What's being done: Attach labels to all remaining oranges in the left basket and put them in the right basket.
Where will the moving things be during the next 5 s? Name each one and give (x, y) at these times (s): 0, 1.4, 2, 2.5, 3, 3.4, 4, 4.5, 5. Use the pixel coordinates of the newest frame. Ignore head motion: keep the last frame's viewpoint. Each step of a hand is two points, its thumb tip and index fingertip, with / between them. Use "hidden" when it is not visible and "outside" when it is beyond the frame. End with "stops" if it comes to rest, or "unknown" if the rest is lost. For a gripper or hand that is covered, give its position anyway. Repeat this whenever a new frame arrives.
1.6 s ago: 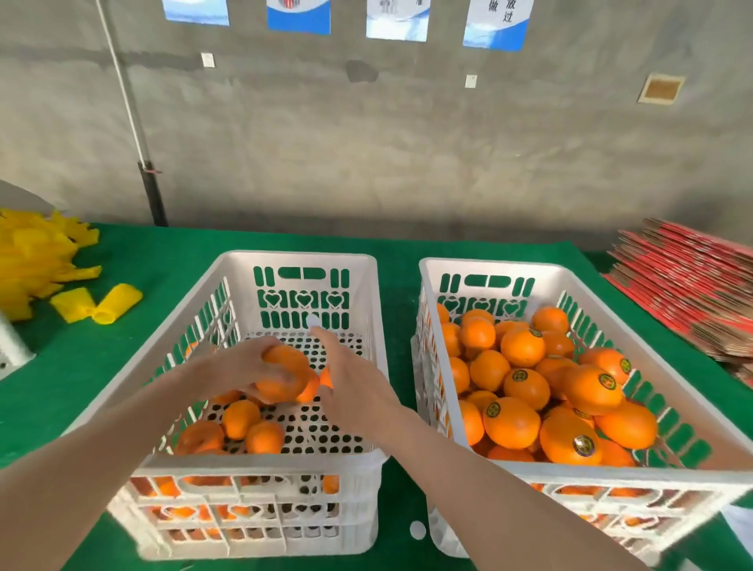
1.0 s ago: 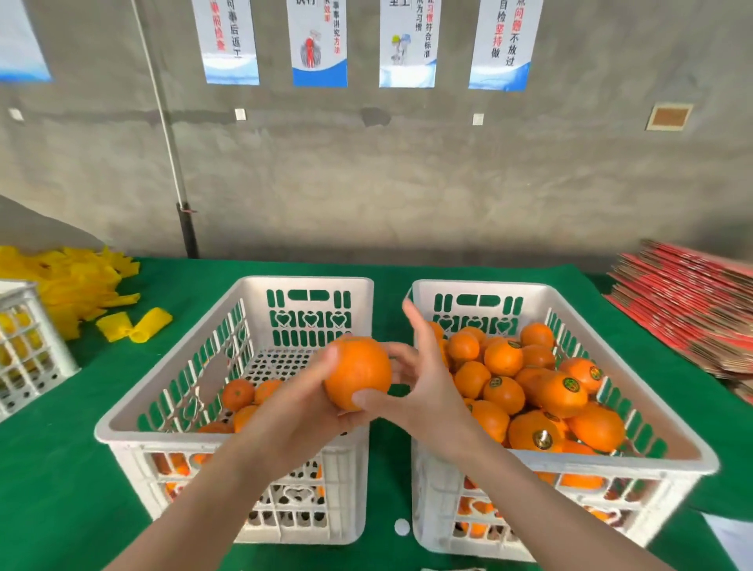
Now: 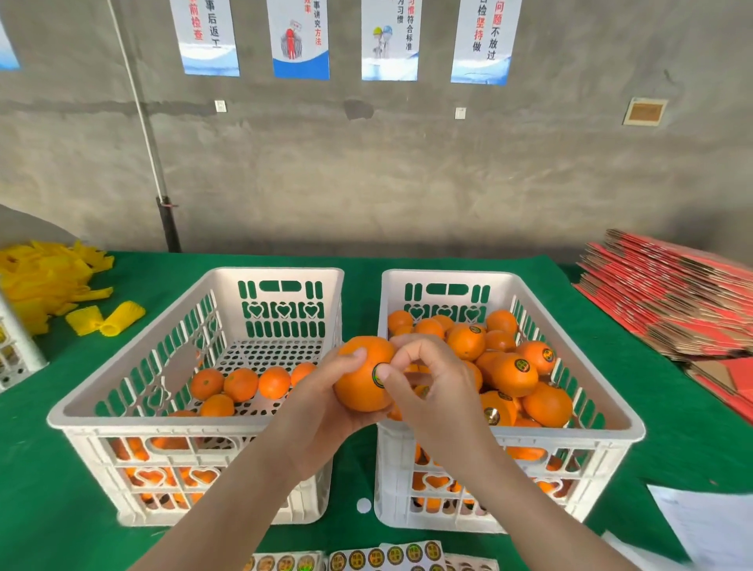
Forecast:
orange: (365, 373) (413, 367) stops
sheet of round stickers: (386, 558) (386, 558) (386, 558) outside outside outside outside stops
left hand: (370, 350)/(387, 341) (344, 398)/(360, 379) outside/(360, 527) (376, 557)/(378, 561) (387, 553)/(391, 562) (395, 547)/(396, 555) (203, 388)/(214, 384) (225, 420)/(224, 421) (236, 392)/(258, 363)
right hand: (377, 368)/(386, 372) (413, 379)/(431, 341) (410, 558)/(395, 547) (391, 567)/(397, 570) outside (425, 560)/(423, 570) (259, 355)/(259, 325) (258, 380)/(241, 330) (282, 343)/(278, 306)

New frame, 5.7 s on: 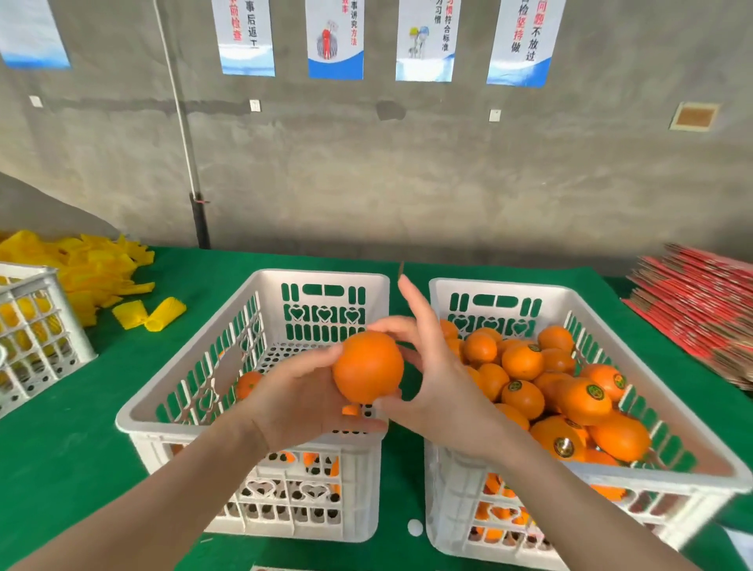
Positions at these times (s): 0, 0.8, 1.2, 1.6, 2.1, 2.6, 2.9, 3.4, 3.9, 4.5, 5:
orange: (368, 367) (429, 385) (440, 394) (470, 404) (514, 366) (502, 379) stops
left hand: (363, 362)/(393, 351) (439, 385)/(448, 360) (449, 384)/(461, 369) (478, 387)/(493, 383) (444, 383)/(449, 385) (411, 499)/(421, 487) outside/(424, 566) outside outside (370, 514)/(381, 509) (314, 414)/(299, 398)
right hand: (370, 398)/(400, 277) (447, 384)/(451, 394) (456, 382)/(466, 389) (469, 429)/(497, 345) (506, 381)/(520, 341) (504, 387)/(518, 342) (469, 540)/(454, 535) outside outside (355, 391)/(352, 367) (340, 377)/(328, 330)

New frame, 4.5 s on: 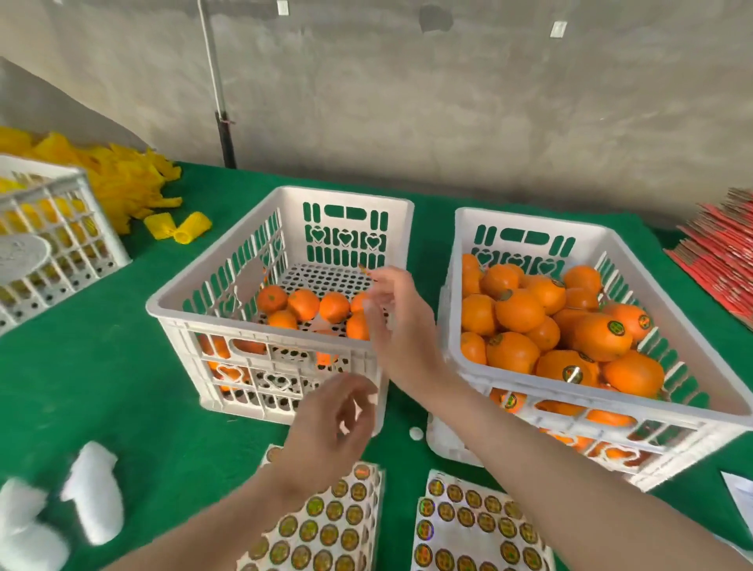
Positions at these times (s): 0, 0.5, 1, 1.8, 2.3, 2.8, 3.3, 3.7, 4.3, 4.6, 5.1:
orange: hidden hidden (342, 297) (414, 292) (447, 324) (599, 338) stops
sheet of round stickers: (476, 539) (476, 539) (476, 539) (476, 539) (476, 539) (476, 539) (476, 539) (476, 539) outside outside outside
left hand: (371, 404)/(381, 400) (327, 325)/(314, 311) (338, 300)/(357, 278) (426, 250)/(439, 271) (476, 296)/(480, 299) (520, 312)/(540, 322) (455, 354)/(467, 377) (396, 493)/(403, 480) (429, 505)/(419, 492) (447, 536)/(449, 537) (437, 502)/(438, 511)
right hand: (365, 293)/(364, 272) (353, 290)/(344, 242) (352, 263)/(353, 246) (435, 268)/(436, 283) (487, 313)/(517, 275) (620, 359)/(635, 339) (614, 338)/(631, 338) (478, 522)/(455, 508) (469, 519)/(449, 506) (455, 522)/(448, 510) (454, 518)/(455, 525)

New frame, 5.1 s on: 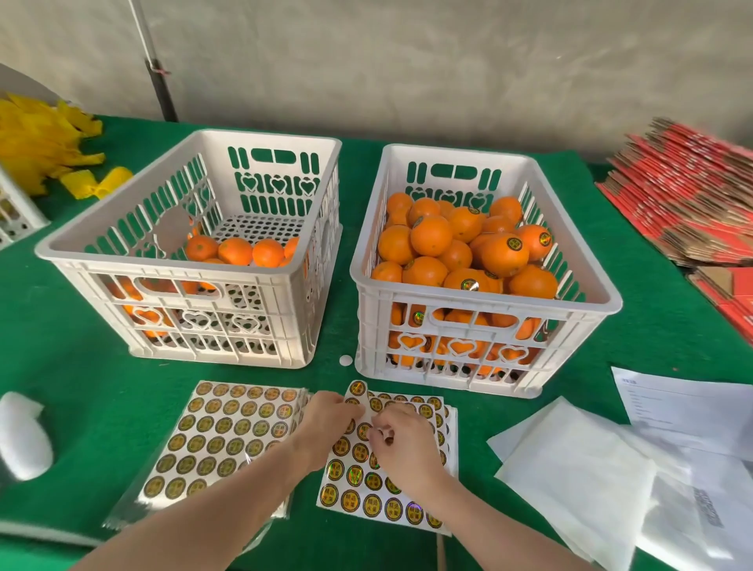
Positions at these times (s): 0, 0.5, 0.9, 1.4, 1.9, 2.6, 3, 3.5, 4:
orange: hidden hidden hidden hidden (170, 288) (206, 190) (260, 198) (291, 208) (308, 226)
sheet of round stickers: (382, 461) (378, 463) (377, 466) (384, 402) stops
left hand: (357, 412)/(357, 418) (359, 412)/(354, 412) (361, 417)/(355, 419) (151, 210)/(159, 202) (186, 297)/(180, 286) (202, 225)/(203, 164) (243, 156)/(279, 174) (288, 173)/(307, 184) (303, 188)/(330, 202)
right hand: (370, 423)/(372, 428) (372, 425)/(371, 425) (377, 403)/(372, 406) (244, 226)/(231, 188) (249, 247)/(229, 220) (239, 182)/(229, 183) (270, 182)/(268, 186) (295, 189)/(307, 195) (300, 207)/(324, 155)

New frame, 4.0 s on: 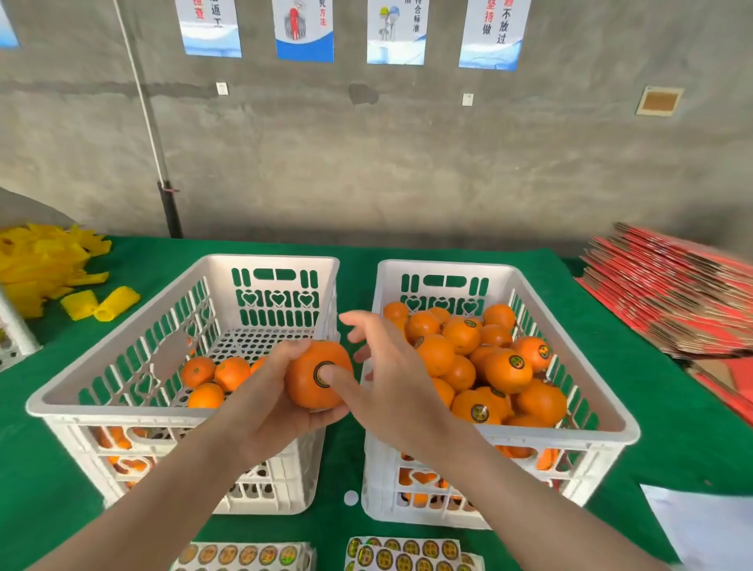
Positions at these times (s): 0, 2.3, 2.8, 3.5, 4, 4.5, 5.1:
orange: (319, 374) hidden (564, 415) stops
orange: hidden hidden (264, 382) (345, 533) (345, 545) (345, 532) (349, 523)
sheet of round stickers: (406, 558) (406, 558) (406, 558) (406, 558) (406, 558) outside outside
right hand: (314, 365)/(335, 309) (283, 353)/(278, 336) (289, 343)/(277, 337) (397, 564)/outside (422, 564)/(403, 528) outside/(387, 556) (383, 568)/(392, 554)

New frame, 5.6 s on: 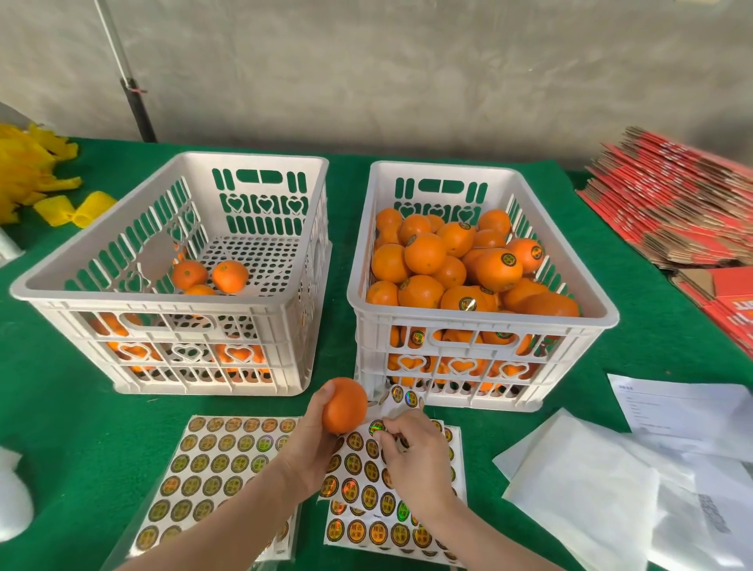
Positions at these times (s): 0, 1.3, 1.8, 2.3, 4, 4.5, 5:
orange: (342, 405) (354, 350) (356, 341) (431, 265) (466, 263) stops
orange: (229, 277) (229, 277) (229, 277) (229, 277) hidden (288, 310) (350, 421)
left hand: (339, 387)/(364, 407) (349, 326)/(364, 314) (352, 319)/(371, 306) (395, 241)/(418, 239) unknown
right hand: (379, 437)/(382, 432) (369, 351)/(371, 358) (354, 345)/(364, 326) (398, 294)/(429, 226) (264, 243)/(251, 226) (334, 366)/(331, 380) (370, 453)/(372, 435)

